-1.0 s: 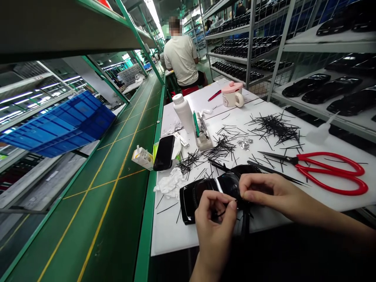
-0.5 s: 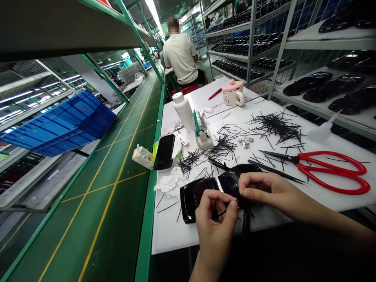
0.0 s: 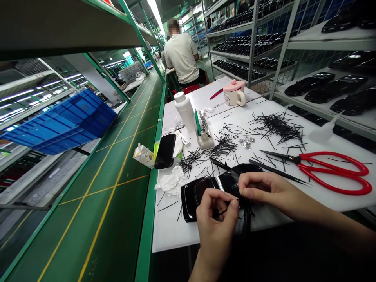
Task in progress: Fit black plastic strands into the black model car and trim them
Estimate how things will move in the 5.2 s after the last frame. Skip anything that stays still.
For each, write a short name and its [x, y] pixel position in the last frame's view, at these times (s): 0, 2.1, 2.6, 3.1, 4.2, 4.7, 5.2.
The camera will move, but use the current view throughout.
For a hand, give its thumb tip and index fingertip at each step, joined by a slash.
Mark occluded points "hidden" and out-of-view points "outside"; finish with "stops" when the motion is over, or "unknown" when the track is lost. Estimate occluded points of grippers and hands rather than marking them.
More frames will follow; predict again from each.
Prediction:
black model car: [219, 191] [219, 191] [219, 191] [221, 197] [219, 194] [219, 195] [216, 199]

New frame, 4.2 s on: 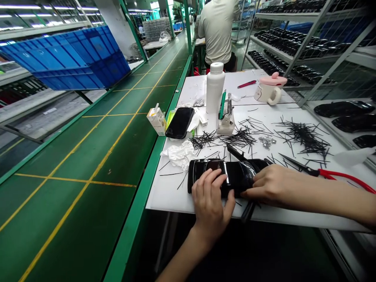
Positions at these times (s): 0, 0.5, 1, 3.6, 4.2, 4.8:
red-handled scissors: [329, 175] [329, 175] [329, 175] [281, 206] [283, 206] [336, 180]
left hand: [228, 190]/[226, 178] [228, 191]/[226, 178] [227, 195]/[234, 184] [233, 188]/[224, 197] [233, 188]/[224, 197] [221, 187]/[222, 205]
right hand: [249, 191]/[246, 197] [250, 187]/[250, 196] [252, 193]/[255, 201] [277, 216]/[270, 193] [279, 217]/[274, 194] [333, 185]/[324, 173]

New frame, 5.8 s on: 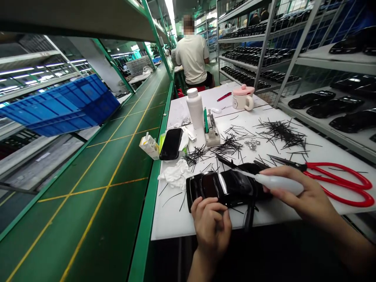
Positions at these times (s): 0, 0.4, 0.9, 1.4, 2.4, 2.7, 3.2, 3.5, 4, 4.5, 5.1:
translucent glue squeeze bottle: [278, 184] [285, 182] [287, 183] [248, 200] [231, 219] [233, 217] [270, 182] [274, 187] [290, 194] [306, 203] [271, 203]
crumpled white tissue: [176, 174] [176, 174] [182, 165] [180, 193] [195, 227] [199, 234] [145, 230] [160, 192] [171, 177] [177, 172] [177, 172]
left hand: [220, 212]/[222, 228] [188, 192]/[187, 201] [184, 174]/[187, 171] [167, 186]/[161, 182] [182, 229]/[194, 226] [184, 233]/[190, 247] [129, 222]/[122, 237] [141, 187]/[140, 188] [159, 172]/[158, 171] [231, 210]/[242, 203] [231, 210]/[241, 201]
right hand: [265, 186]/[260, 178] [272, 184]/[268, 176] [278, 187]/[269, 177] [238, 205]/[231, 193] [223, 224]/[211, 214] [225, 222]/[214, 215] [265, 183]/[253, 179] [265, 189]/[251, 184] [280, 194]/[269, 186] [292, 195]/[281, 197] [257, 198]/[254, 204]

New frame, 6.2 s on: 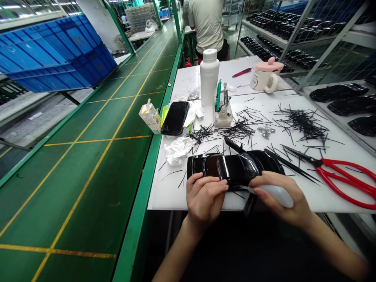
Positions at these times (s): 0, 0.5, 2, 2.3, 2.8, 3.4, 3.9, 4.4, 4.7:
translucent glue squeeze bottle: [273, 195] [273, 195] hidden [343, 141] stops
black tweezers: [290, 165] [290, 165] [290, 165] [290, 165] [312, 144] [291, 173] [292, 169] [288, 178] [285, 183]
left hand: [220, 185]/[227, 190] [220, 186]/[227, 191] [219, 184]/[227, 182] [230, 188]/[242, 183] [231, 191]/[232, 178] [241, 188]/[249, 173] [241, 189]/[249, 176] [232, 183]/[232, 165] [231, 183]/[231, 164]

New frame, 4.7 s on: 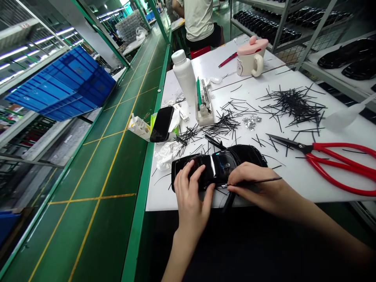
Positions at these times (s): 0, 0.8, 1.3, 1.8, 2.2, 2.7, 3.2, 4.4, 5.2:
black tweezers: [255, 182] [254, 190] [253, 193] [249, 192] [246, 191] [226, 189] [228, 192] [227, 197] [212, 195]
black model car: [217, 168] [215, 170] [214, 172] [213, 173] [212, 173] [209, 173] [206, 175] stops
left hand: [209, 184]/[204, 168] [210, 182]/[203, 168] [210, 183]/[204, 169] [210, 184]/[203, 169] [210, 184]/[203, 169] [209, 185]/[196, 170] stops
right hand: [232, 188]/[232, 191] [231, 190]/[231, 192] [230, 187]/[229, 191] [228, 187]/[227, 191] [227, 187]/[227, 191] [219, 187]/[223, 193] [221, 187]/[224, 192] [223, 189]/[224, 194] [215, 188]/[222, 194]

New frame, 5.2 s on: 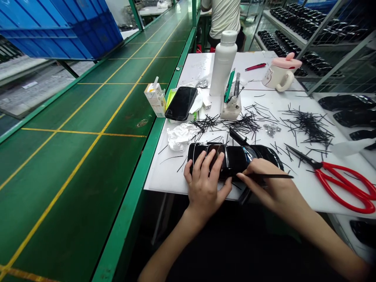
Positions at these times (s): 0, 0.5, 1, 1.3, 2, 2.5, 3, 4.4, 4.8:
black tweezers: [266, 176] [304, 178] [290, 153] [276, 153] [276, 153] [276, 153] [276, 153] [276, 153] hidden
thin metal pick: hidden hidden hidden hidden [254, 80] [264, 165] [251, 174] [235, 83] hidden
left hand: [228, 175]/[223, 155] [228, 175]/[223, 155] [224, 172]/[220, 155] [223, 173]/[218, 156] [225, 174]/[224, 158] [226, 174]/[226, 160] [226, 175]/[226, 160] [225, 190]/[218, 167] [203, 200]/[199, 195]
right hand: [242, 175]/[249, 183] [257, 179]/[263, 187] [284, 156]/[293, 160] [245, 101]/[242, 101] [278, 46]/[277, 70] [300, 144]/[295, 154] [273, 169]/[274, 178] [230, 90]/[235, 90] [259, 152]/[248, 138]

